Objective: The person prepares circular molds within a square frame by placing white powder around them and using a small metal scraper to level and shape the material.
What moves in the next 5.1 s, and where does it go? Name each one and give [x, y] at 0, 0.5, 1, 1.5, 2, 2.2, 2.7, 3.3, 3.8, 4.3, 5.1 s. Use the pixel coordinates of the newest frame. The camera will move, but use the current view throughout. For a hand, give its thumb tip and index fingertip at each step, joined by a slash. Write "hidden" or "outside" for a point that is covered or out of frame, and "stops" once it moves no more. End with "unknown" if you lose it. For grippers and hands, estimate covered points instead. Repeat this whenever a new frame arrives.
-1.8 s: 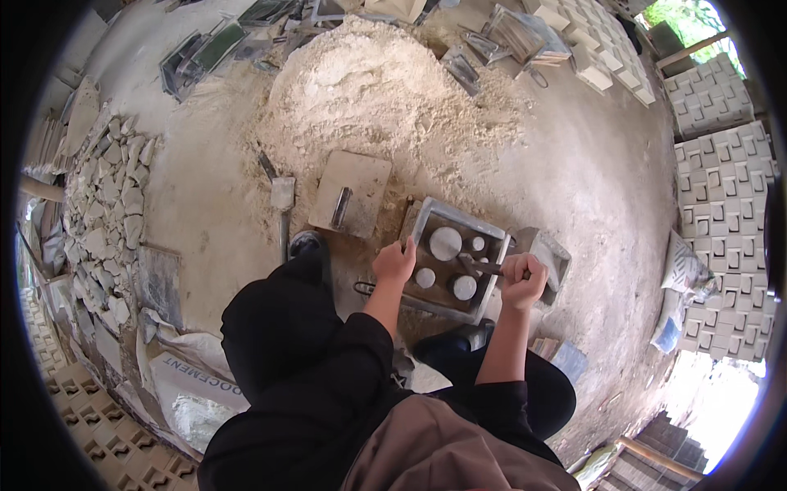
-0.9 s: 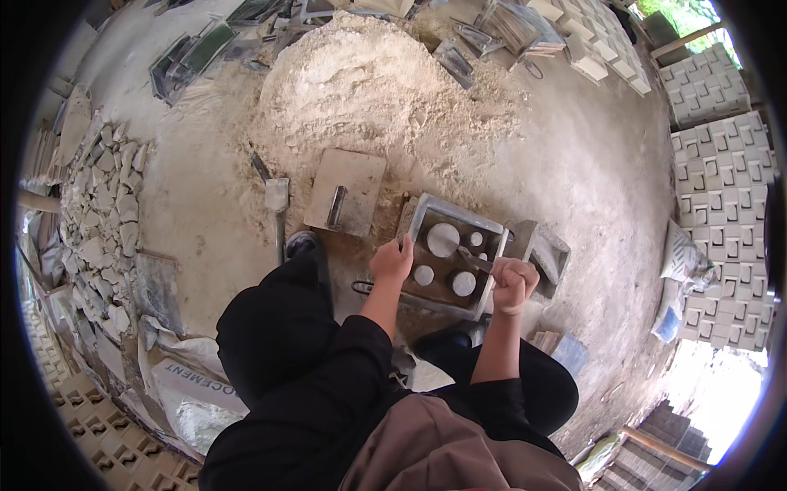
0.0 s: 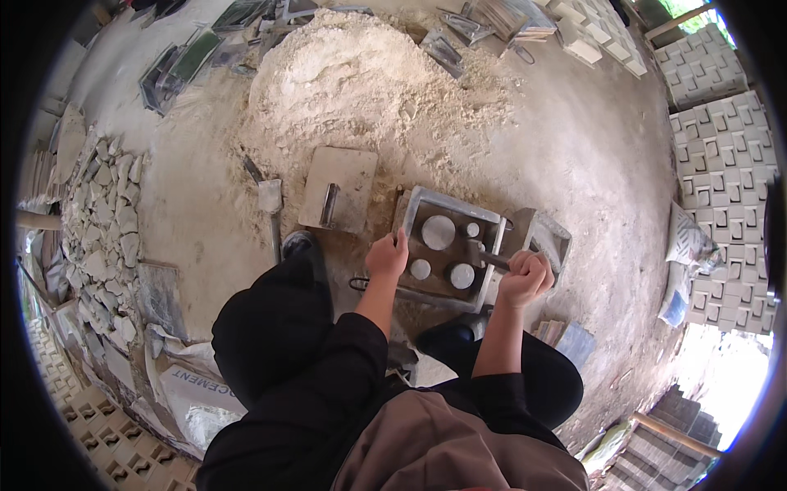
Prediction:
small metal hammer-like tamping tool: [489, 258] [473, 256] [466, 255] [475, 255] [477, 254] [482, 253] [471, 261] [464, 266] [471, 259] stops
right hand: [533, 257]/[525, 274] [502, 256]/[501, 274] [495, 260]/[498, 273] [519, 264]/[519, 281] [514, 255]/[511, 275] [516, 248]/[508, 267] [507, 236]/[496, 272] [488, 260]/[483, 280] [515, 256]/[505, 277] [515, 249]/[503, 269] [526, 244]/[504, 271]

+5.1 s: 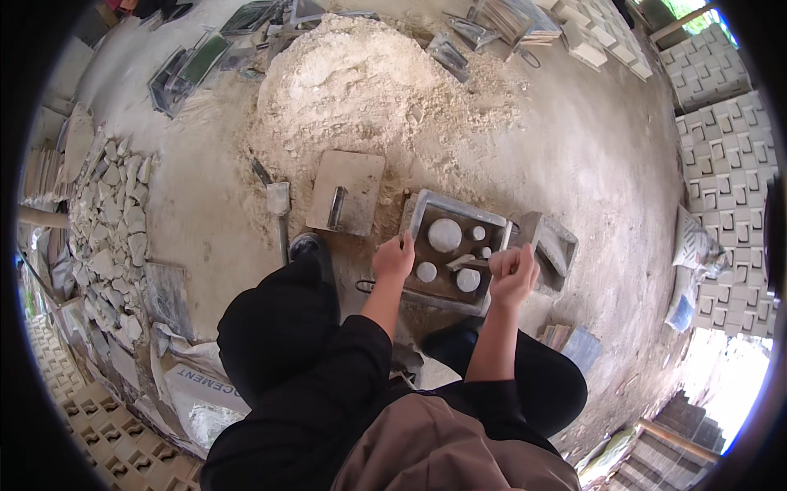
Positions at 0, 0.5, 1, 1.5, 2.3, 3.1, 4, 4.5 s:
right hand: [532, 248]/[510, 275] [528, 243]/[511, 273] [527, 236]/[510, 264] [527, 242]/[510, 269] [534, 249]/[519, 274] [540, 256]/[522, 278] [535, 252]/[522, 278] [499, 272]/[497, 294]

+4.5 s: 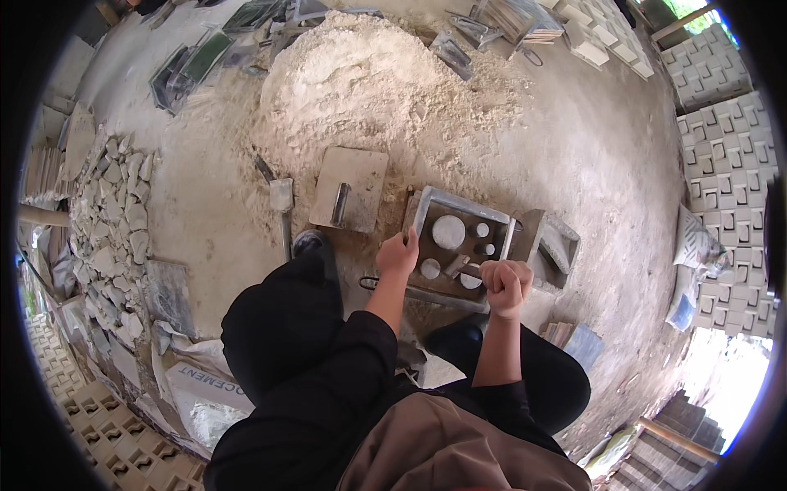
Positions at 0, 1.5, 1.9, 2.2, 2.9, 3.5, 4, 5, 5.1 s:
small metal hammer-like tamping tool: [470, 269] [466, 265] [464, 265] [468, 264] [475, 269] [464, 271] [466, 264] [473, 286] [469, 292]

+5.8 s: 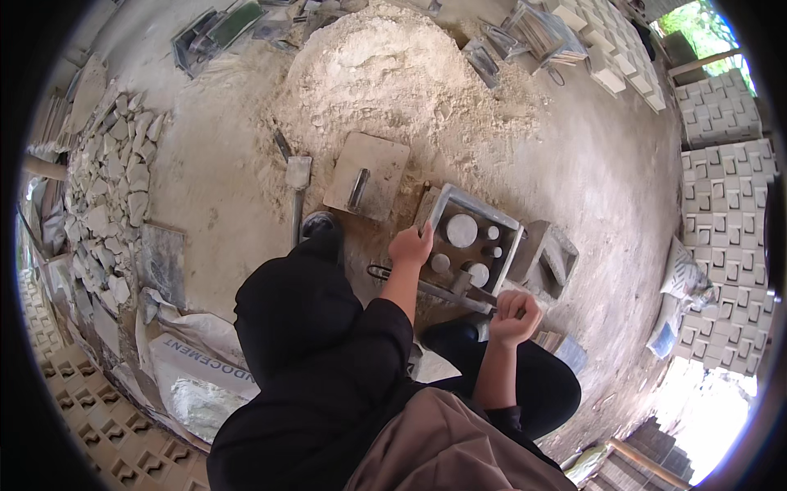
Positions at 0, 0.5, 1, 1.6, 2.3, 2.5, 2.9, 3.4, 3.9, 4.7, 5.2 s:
small metal hammer-like tamping tool: [477, 293] [474, 285] [471, 284] [468, 283] [468, 281] [471, 281] [473, 282] [488, 287] [474, 280] [457, 287] [438, 280]
right hand: [531, 298]/[516, 316] [527, 284]/[511, 301] [518, 290]/[503, 308] [522, 287]/[502, 302] [515, 280]/[500, 298] [523, 279]/[504, 299] [519, 274]/[503, 295] [532, 285]/[521, 309] [529, 277]/[512, 295] [517, 307]/[497, 328] [458, 299]/[460, 311]

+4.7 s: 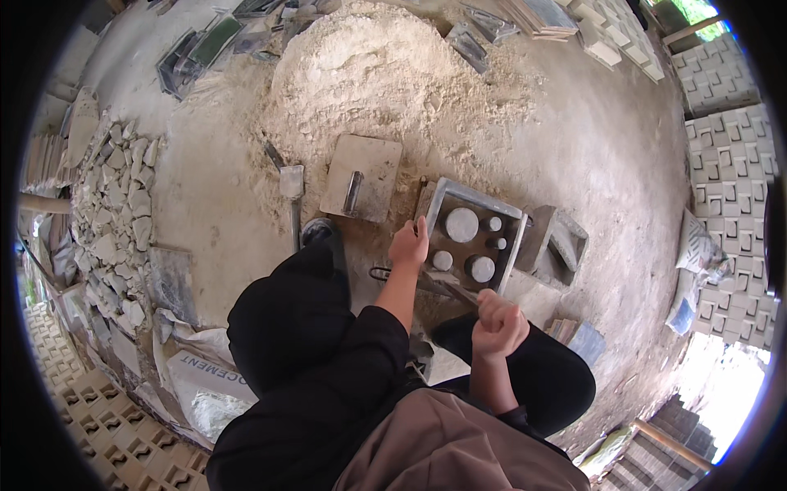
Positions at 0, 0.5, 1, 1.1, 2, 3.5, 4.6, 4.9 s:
small metal hammer-like tamping tool: [453, 290] [433, 284] [440, 274] [441, 273] [449, 261] [454, 276] [445, 239] [447, 223]
right hand: [517, 306]/[498, 329] [455, 302]/[459, 314] [476, 275]/[465, 299] [475, 274]/[462, 298] [492, 257]/[480, 278] [515, 280]/[497, 300] [481, 222]/[474, 248] [479, 196]/[471, 225]

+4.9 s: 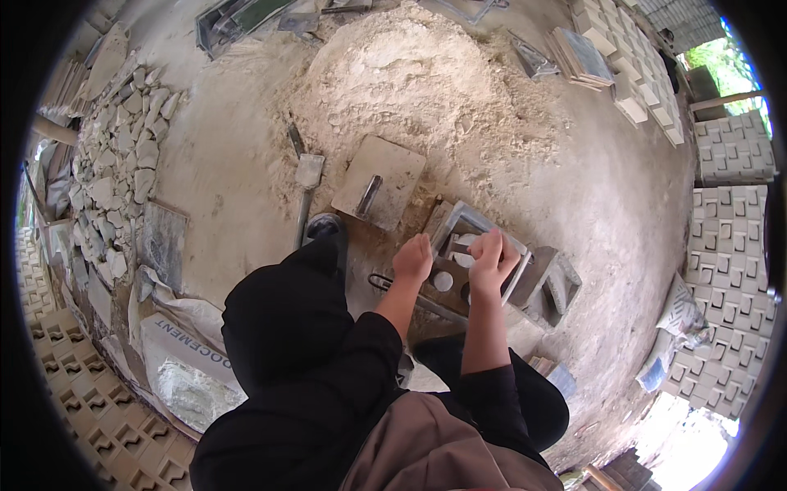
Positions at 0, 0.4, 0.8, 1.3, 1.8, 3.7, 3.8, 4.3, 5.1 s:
small metal hammer-like tamping tool: [461, 248] [474, 244] [483, 236] [479, 223] [469, 248] [467, 262] [468, 247] [485, 246] [481, 230]
right hand: [497, 228]/[483, 254] [529, 219]/[511, 242] [541, 220]/[518, 240] [534, 194]/[516, 216] [523, 233]/[506, 256] [514, 253]/[496, 279] [503, 239]/[490, 266] [536, 238]/[522, 259] [525, 226]/[521, 242]

